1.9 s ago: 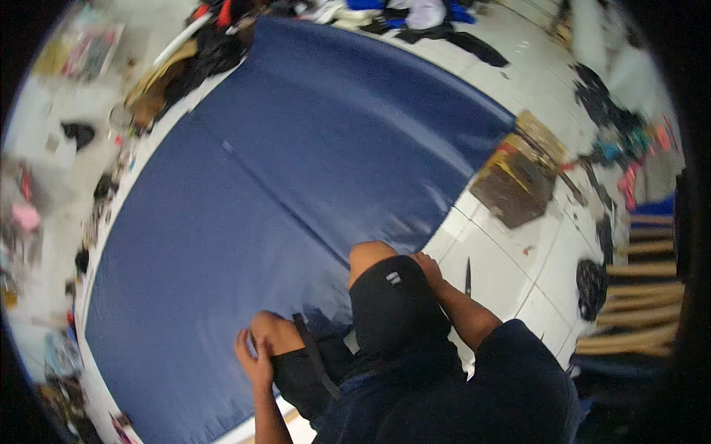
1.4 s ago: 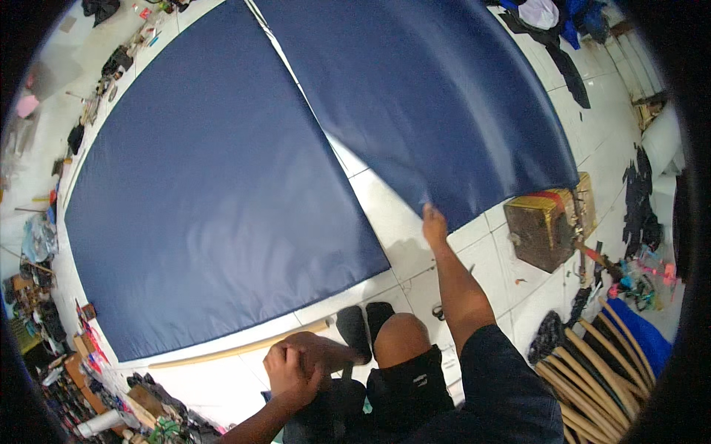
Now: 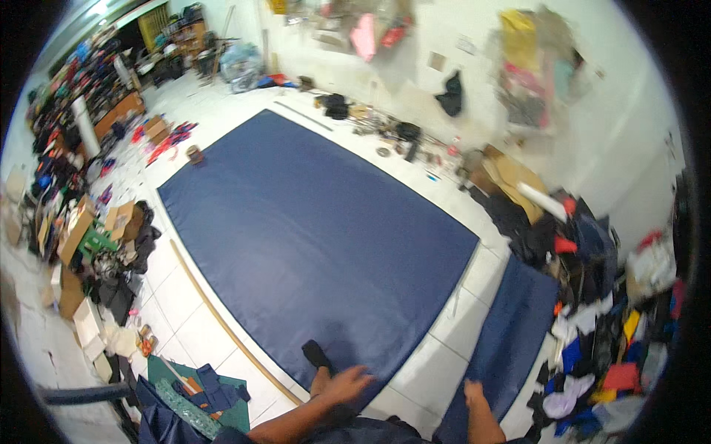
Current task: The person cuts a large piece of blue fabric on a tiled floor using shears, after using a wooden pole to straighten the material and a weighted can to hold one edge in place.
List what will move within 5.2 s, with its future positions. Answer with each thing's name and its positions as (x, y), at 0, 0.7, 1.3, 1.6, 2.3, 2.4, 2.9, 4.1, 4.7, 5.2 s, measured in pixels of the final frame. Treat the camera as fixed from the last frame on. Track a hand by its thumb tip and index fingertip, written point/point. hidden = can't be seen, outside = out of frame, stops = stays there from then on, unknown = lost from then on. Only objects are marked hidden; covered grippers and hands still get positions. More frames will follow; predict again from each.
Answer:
large blue fabric sheet: (511, 339) (461, 288) (353, 203) (329, 179) (226, 131) (219, 116) (203, 130) (205, 149) (197, 169) (209, 157)
left hand: (357, 383)/(351, 372) (179, 262)/(178, 262) (133, 276)/(133, 284) (116, 170)/(117, 172) (113, 173)/(113, 177) (115, 169)/(115, 172) (145, 103)/(146, 104) (200, 119)/(203, 121) (223, 147)/(225, 151) (214, 139)/(215, 138)
right hand: (457, 375)/(466, 375) (394, 356)/(402, 356) (297, 244)/(300, 249) (267, 215)/(269, 218) (200, 157)/(203, 161) (196, 149)/(200, 152) (172, 145)/(174, 150) (160, 155)/(162, 158) (167, 180)/(168, 181) (165, 182)/(166, 184)

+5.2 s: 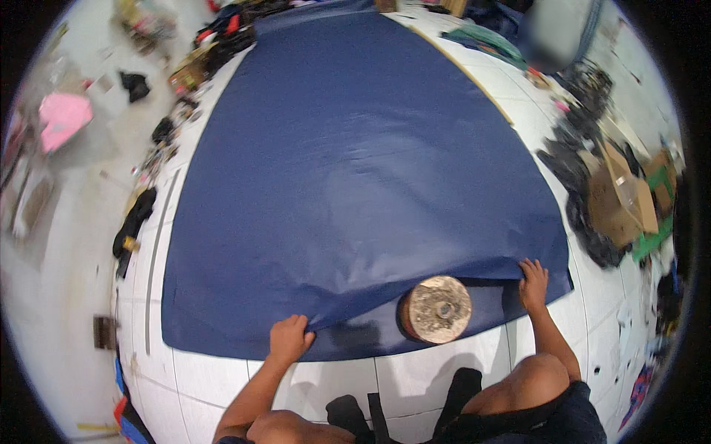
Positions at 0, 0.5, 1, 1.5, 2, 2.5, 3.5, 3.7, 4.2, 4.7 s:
large blue fabric sheet: (355, 161) (335, 167) (356, 178) (393, 206) (413, 201) (416, 207) (411, 224) (406, 235) (374, 253) (315, 244)
red concrete-filled can: (435, 310) (435, 310) (430, 327) (423, 388) (427, 395) stops
left hand: (309, 332)/(303, 325) (289, 336)/(283, 329) (281, 329)/(287, 331) (279, 324)/(283, 328) (266, 321)/(271, 325) (263, 337)/(264, 345) (268, 350)/(267, 358) (269, 352)/(268, 359) (272, 349)/(274, 357) (189, 339)/(174, 336)
right hand: (526, 281)/(524, 262) (468, 292)/(469, 269) (434, 341)/(448, 333) (424, 407)/(419, 383) (543, 269)/(549, 280) (560, 271)/(565, 277) (565, 285)/(569, 288) (566, 281)/(576, 279) (458, 337)/(460, 320) (466, 336)/(465, 316)

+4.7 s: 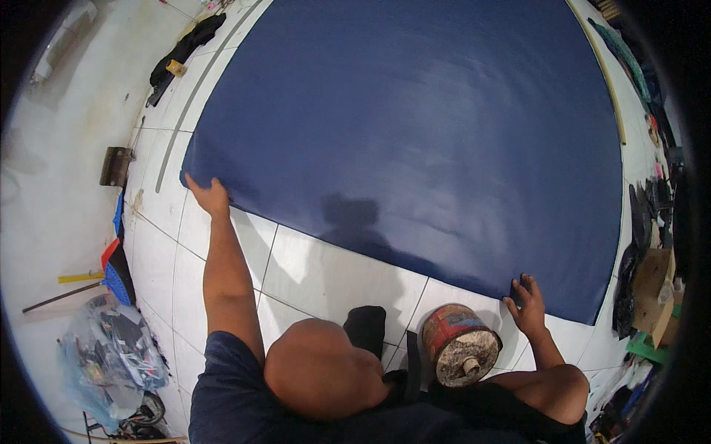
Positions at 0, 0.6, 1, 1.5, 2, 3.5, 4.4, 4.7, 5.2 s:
large blue fabric sheet: (411, 122) (418, 9) stops
red concrete-filled can: (461, 346) (461, 346) (461, 346) (459, 345) (507, 274) (527, 271) stops
left hand: (211, 180)/(193, 173) (245, 188)/(230, 182) (394, 266)/(399, 250) (392, 263)/(397, 249) (389, 265)/(395, 248) (582, 401)/(557, 399) unknown
right hand: (507, 302)/(517, 282) (508, 302)/(518, 284) (508, 297)/(518, 279) (468, 366)/(480, 357) (514, 282)/(527, 280) unknown

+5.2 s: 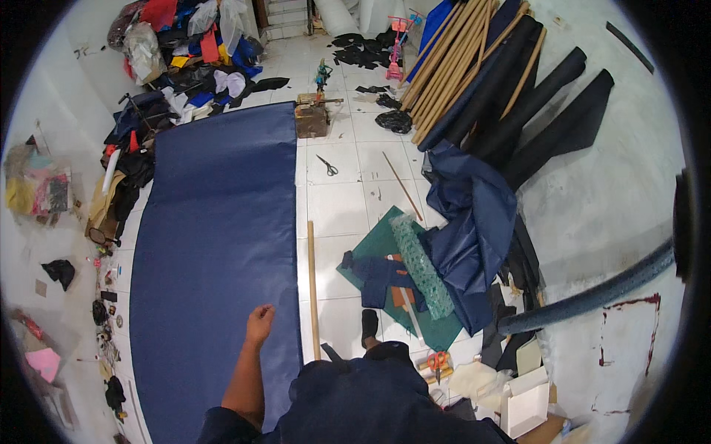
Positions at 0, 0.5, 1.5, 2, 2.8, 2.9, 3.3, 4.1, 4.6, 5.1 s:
long tan pole: (313, 291) (313, 291) (313, 291) (313, 291) (313, 291) (313, 291) (313, 291) (298, 265) (265, 249) (242, 249)
left hand: (273, 311)/(271, 310) (301, 346)/(298, 350) (320, 173)/(321, 178) (358, 160)/(363, 164) (284, 270)/(281, 277) (297, 268)/(292, 279) (299, 263)/(294, 277) (304, 288)/(312, 292) (281, 268)/(284, 283) unknown
right hand: (415, 392)/(416, 392) (441, 221)/(445, 227) (326, 121)/(329, 122) (338, 139)/(341, 142) (301, 194)/(297, 196) (303, 191)/(300, 193) (305, 188)/(301, 191) (287, 187)/(285, 188) (282, 229)/(271, 230) (262, 237)/(253, 237)

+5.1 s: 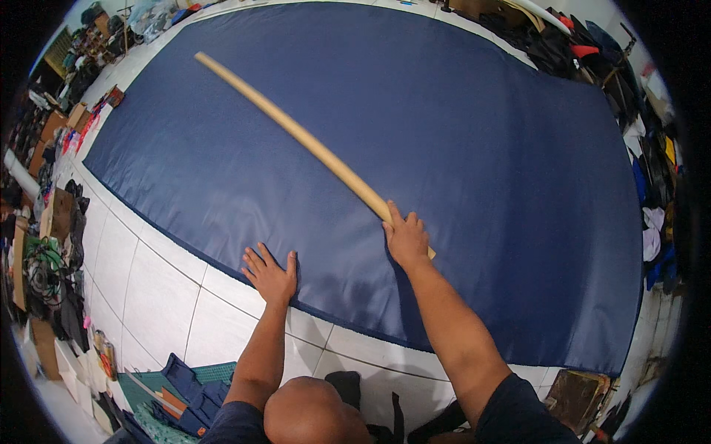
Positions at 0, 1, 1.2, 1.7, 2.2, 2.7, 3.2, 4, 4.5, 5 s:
large blue fabric sheet: (372, 161) (372, 161) (372, 161) (372, 161) (372, 161) (372, 161) (372, 161) (372, 161) (372, 161) (444, 236)
long tan pole: (317, 149) (500, 174) (370, 137) (223, 278) (247, 311) (227, 313) stops
black-handled shears: (495, 413) (495, 413) (495, 413) (495, 413) (495, 413) (495, 413) (495, 413) (495, 413) (486, 391) (462, 380)
right hand: (388, 227)/(394, 204) (490, 289)/(503, 279) (421, 262)/(437, 240) (328, 330)/(318, 305) (432, 327)/(430, 315) (468, 357)/(478, 330) (441, 357)/(452, 338) (465, 429)/(469, 420) (479, 443)/(481, 439) (481, 436)/(485, 425)

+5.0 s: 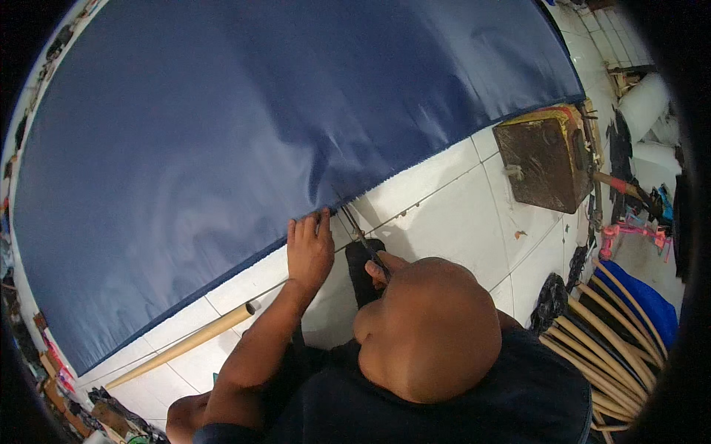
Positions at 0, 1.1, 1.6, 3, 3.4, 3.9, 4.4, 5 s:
large blue fabric sheet: (256, 117) (252, 114) (250, 109) (254, 109) (235, 57) stops
black-handled shears: (362, 238) (349, 229) (328, 185) (251, 58) (238, 32) (251, 45) (254, 53) outside
left hand: (328, 234)/(328, 210) (332, 243)/(328, 214) (331, 249)/(327, 219) (343, 261)/(334, 231) (327, 210)/(313, 189) (253, 65)/(220, 52) (259, 79)/(226, 67) (261, 81)/(230, 73)
right hand: (384, 325)/(390, 301) (362, 317)/(361, 294) (326, 210)/(340, 223) (237, 57)/(254, 81) (224, 28)/(239, 46) (233, 33)/(245, 49) (229, 27)/(239, 38) outside

